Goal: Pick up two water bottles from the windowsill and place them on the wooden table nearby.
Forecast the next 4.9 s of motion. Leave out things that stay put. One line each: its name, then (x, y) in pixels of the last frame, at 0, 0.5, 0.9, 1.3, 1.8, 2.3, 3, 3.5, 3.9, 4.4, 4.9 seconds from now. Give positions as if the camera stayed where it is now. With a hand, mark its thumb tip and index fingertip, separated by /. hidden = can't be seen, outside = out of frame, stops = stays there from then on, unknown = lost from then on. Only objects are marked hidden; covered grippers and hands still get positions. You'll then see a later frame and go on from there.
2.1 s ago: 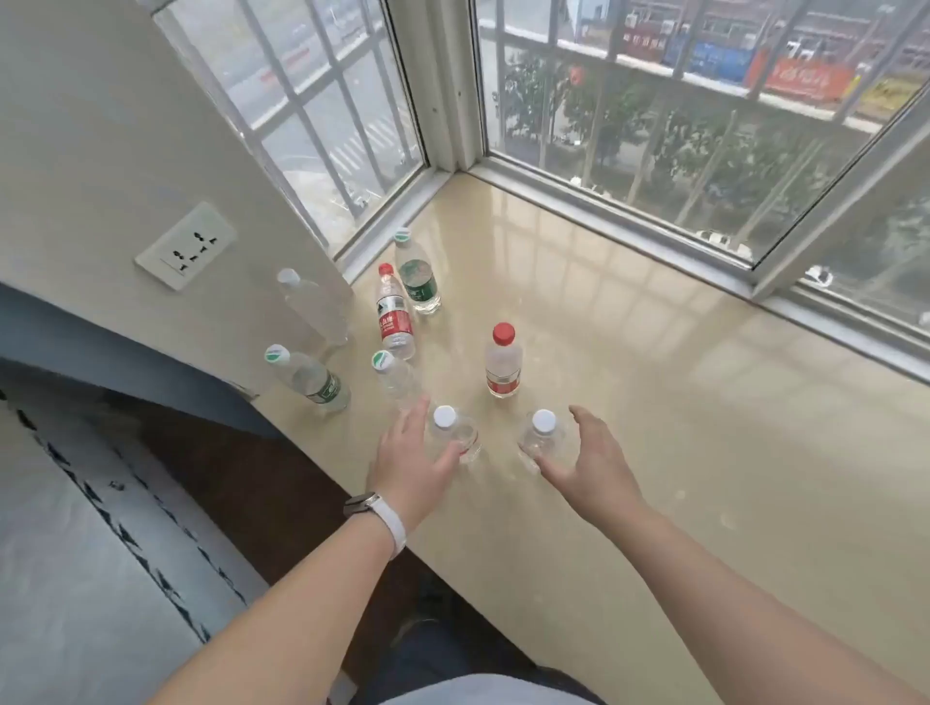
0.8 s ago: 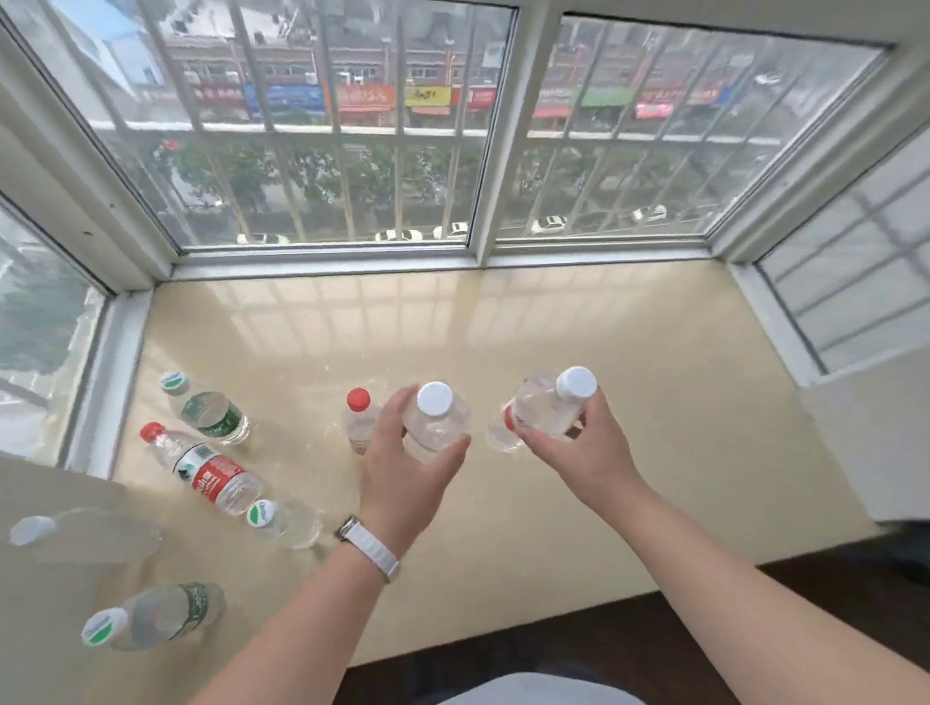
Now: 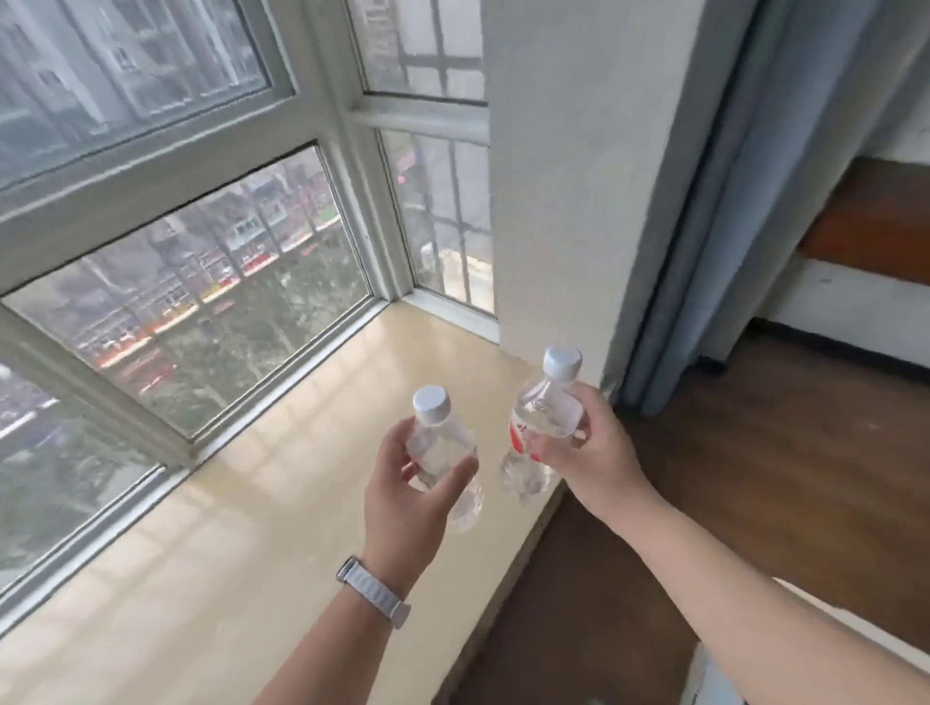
white-capped bottle with red and white label: (443, 461) (724, 372) (854, 326) (855, 246) (912, 219) outside outside outside outside outside outside
white-capped bottle with red and white label: (542, 424) (848, 384) outside outside outside outside outside outside outside outside outside
left hand: (475, 464)/(430, 420) (766, 375)/(725, 334) (898, 327)/(873, 291) (878, 247)/(876, 211) outside outside outside outside outside outside outside
right hand: (520, 435)/(541, 392) (819, 384)/(861, 351) outside outside outside outside outside outside outside outside outside

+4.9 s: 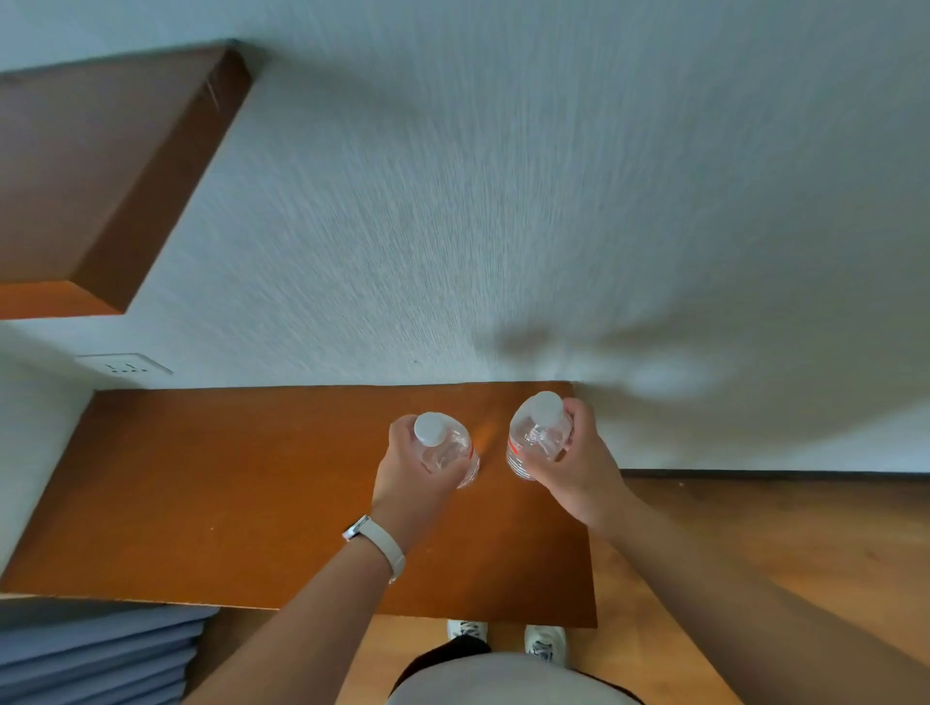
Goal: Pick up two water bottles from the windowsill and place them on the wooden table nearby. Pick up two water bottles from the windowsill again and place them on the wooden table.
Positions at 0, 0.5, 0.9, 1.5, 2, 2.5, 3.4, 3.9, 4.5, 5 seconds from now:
white-capped bottle with red and white label: (538, 433) (530, 439) (521, 460) (521, 460) hidden hidden hidden hidden hidden hidden
left hand: (471, 455)/(426, 418) (465, 438)/(419, 392) (411, 457)/(386, 407) (145, 693)/(139, 627) outside outside unknown
right hand: (518, 453)/(549, 412) (512, 449)/(541, 390) (480, 445)/(482, 399) (203, 665)/(221, 583) outside outside unknown

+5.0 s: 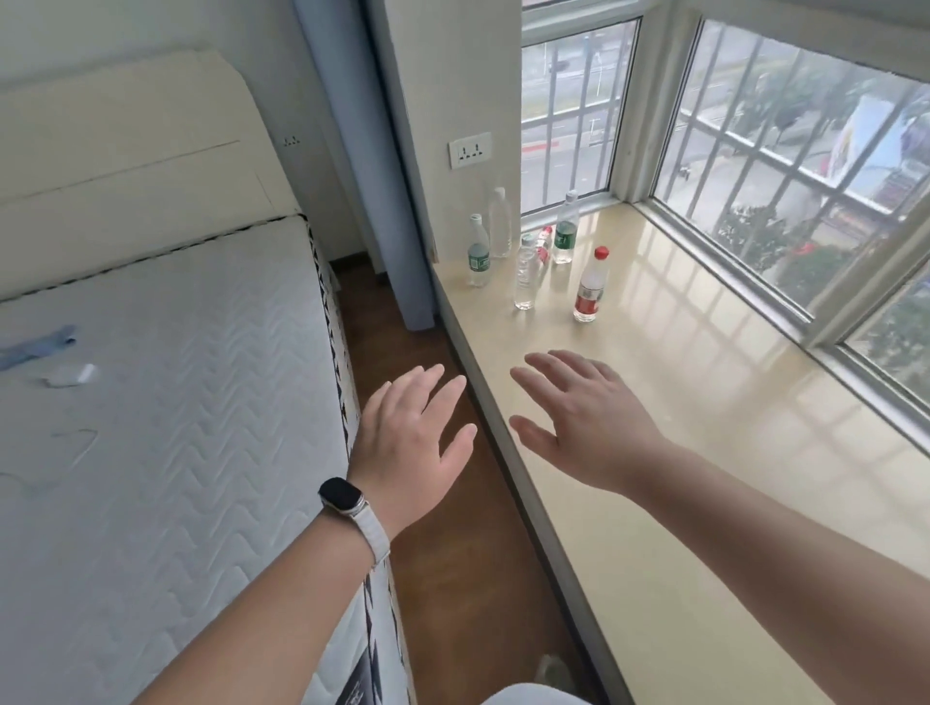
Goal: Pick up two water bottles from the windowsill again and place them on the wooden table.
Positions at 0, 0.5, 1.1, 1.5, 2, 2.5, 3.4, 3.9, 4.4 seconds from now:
green-label bottle with green and white cap: (478, 251) (478, 251) (478, 251) (478, 251) (478, 251) (478, 251) (489, 247) (505, 212) (529, 204)
unlabeled bottle with green and white cap: (527, 273) (527, 273) (527, 273) (527, 273) hidden hidden (527, 278) (524, 244) (529, 243)
left hand: (463, 424)/(452, 383) (468, 321)/(459, 294) (386, 222)/(389, 203) (398, 209)/(402, 193) (450, 176)/(458, 169) (469, 197)/(476, 196) (488, 239)/(499, 230) (498, 202)/(516, 194) (510, 199)/(538, 187)
right hand: (517, 418)/(524, 383) (510, 316)/(516, 292) (410, 222)/(429, 213) (418, 205)/(436, 199) (463, 176)/(479, 177) (496, 207)/(515, 211) (514, 255)/(537, 260) (509, 220)/(522, 219) (517, 206)/(530, 219)

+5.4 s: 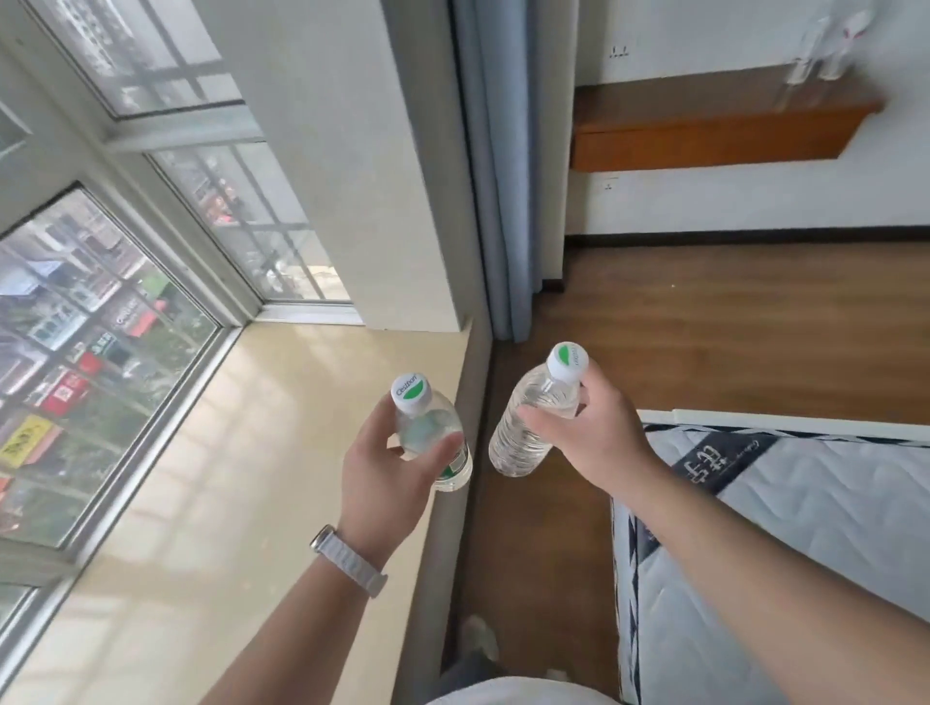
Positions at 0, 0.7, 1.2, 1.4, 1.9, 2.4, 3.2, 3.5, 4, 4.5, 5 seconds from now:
green-label bottle with green and white cap: (432, 433) (477, 240) (522, 191) (550, 163) (642, 105) (679, 63) (739, 36) (772, 24) (774, 39) (775, 54) (777, 52)
unlabeled bottle with green and white cap: (535, 413) (570, 262) (612, 218) (628, 196) (704, 148) (733, 116) (796, 78) (830, 66) (825, 87) (820, 104) (810, 111)
left hand: (456, 438)/(430, 397) (482, 222)/(474, 207) (530, 175)/(524, 157) (565, 142)/(553, 131) (662, 78)/(648, 69) (691, 39)/(687, 32) (758, 8)/(753, 0) outside (801, 8)/(789, 5) (798, 28)/(791, 19) (805, 19)/(791, 16)
right hand: (522, 412)/(544, 389) (536, 225)/(560, 220) (589, 176)/(606, 165) (614, 148)/(632, 142) (704, 86)/(723, 80) (721, 53)/(739, 47) (796, 9)/outside outside (839, 8)/(854, 3) (826, 25)/(842, 20) (827, 27)/(844, 21)

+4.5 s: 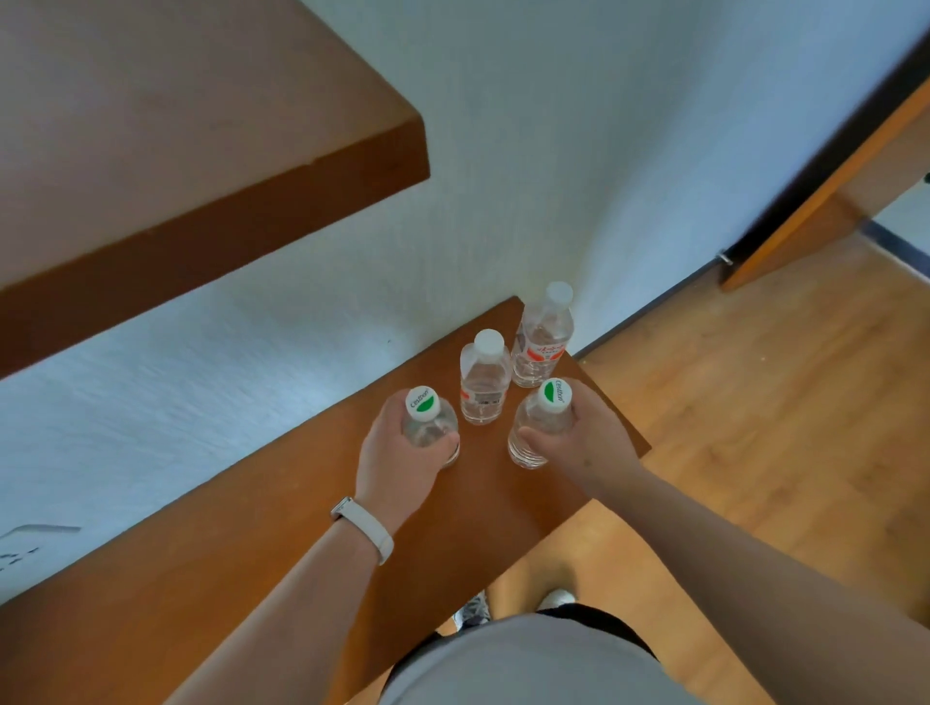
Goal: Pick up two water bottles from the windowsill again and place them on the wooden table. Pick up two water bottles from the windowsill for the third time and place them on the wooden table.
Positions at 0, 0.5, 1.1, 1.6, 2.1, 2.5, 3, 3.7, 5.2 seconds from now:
unlabeled bottle with green and white cap: (541, 423) (527, 427) (511, 410) (497, 396) (497, 396) hidden hidden hidden hidden
left hand: (458, 434)/(426, 397) (466, 433)/(424, 400) (517, 522)/(456, 472) outside unknown
right hand: (518, 431)/(537, 394) (526, 447)/(542, 397) (567, 471)/(531, 415) outside unknown

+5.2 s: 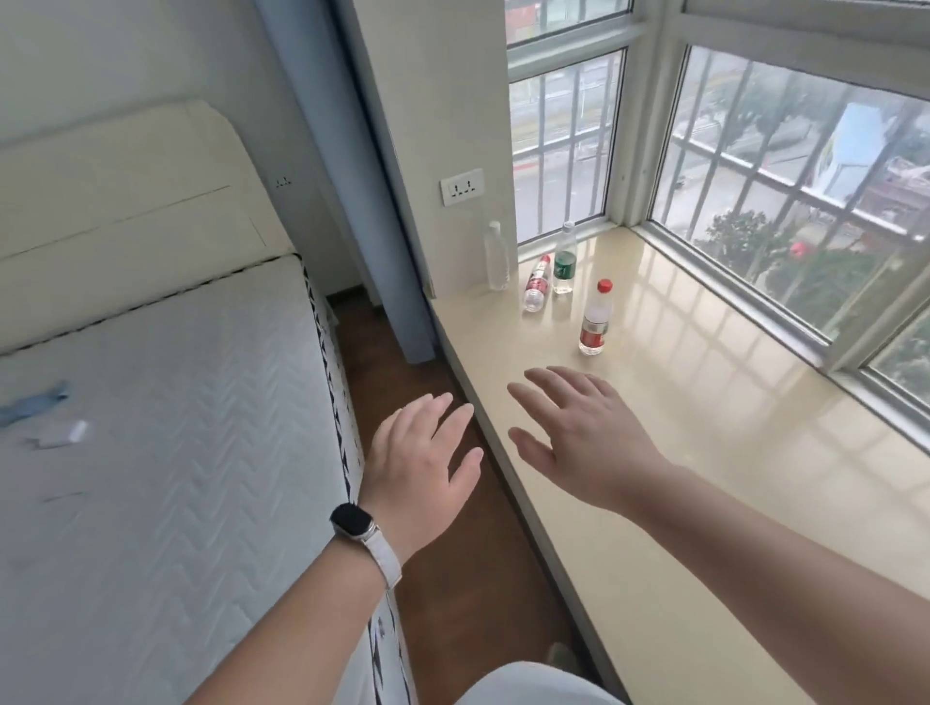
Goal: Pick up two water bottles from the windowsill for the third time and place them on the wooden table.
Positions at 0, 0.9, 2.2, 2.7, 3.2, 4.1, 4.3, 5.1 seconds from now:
unlabeled clear bottle with white cap: (497, 257) (497, 257) (497, 257) (497, 257) (498, 258) (489, 183) (489, 172) (516, 224)
red-capped bottle with red and white label: (538, 285) (538, 285) (538, 285) (538, 285) (537, 283) (524, 205) (519, 191) (529, 270)
left hand: (468, 448)/(460, 412) (370, 280)/(370, 265) (477, 213)/(479, 205) (498, 250)/(490, 240) (506, 263)/(495, 255) (495, 192)/(492, 182) (491, 185)/(492, 171) (512, 236)/(527, 220)
right hand: (518, 429)/(525, 397) (396, 267)/(409, 251) (498, 224)/(510, 229) (529, 268)/(546, 268) (521, 276)/(536, 286) (503, 208)/(517, 196) (495, 194)/(514, 179) (498, 262)/(519, 256)

